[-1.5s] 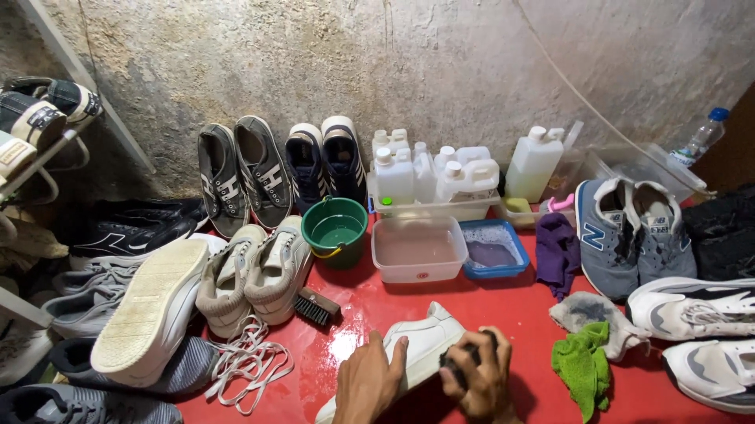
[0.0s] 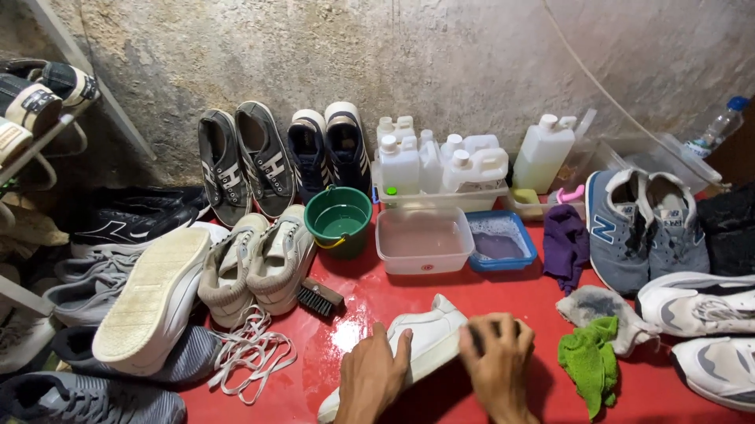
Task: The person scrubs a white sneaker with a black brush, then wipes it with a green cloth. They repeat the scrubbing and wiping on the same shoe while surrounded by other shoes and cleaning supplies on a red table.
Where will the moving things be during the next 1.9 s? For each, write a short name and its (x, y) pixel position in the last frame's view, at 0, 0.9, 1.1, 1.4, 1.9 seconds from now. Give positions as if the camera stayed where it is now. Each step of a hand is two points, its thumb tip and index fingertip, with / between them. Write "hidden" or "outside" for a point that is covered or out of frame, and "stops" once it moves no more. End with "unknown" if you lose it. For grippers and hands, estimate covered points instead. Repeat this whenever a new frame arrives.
black scrub brush: (487, 336) (483, 338) (490, 324) (485, 326) (486, 320)
left hand: (404, 331)/(378, 330) (406, 333)/(385, 342) stops

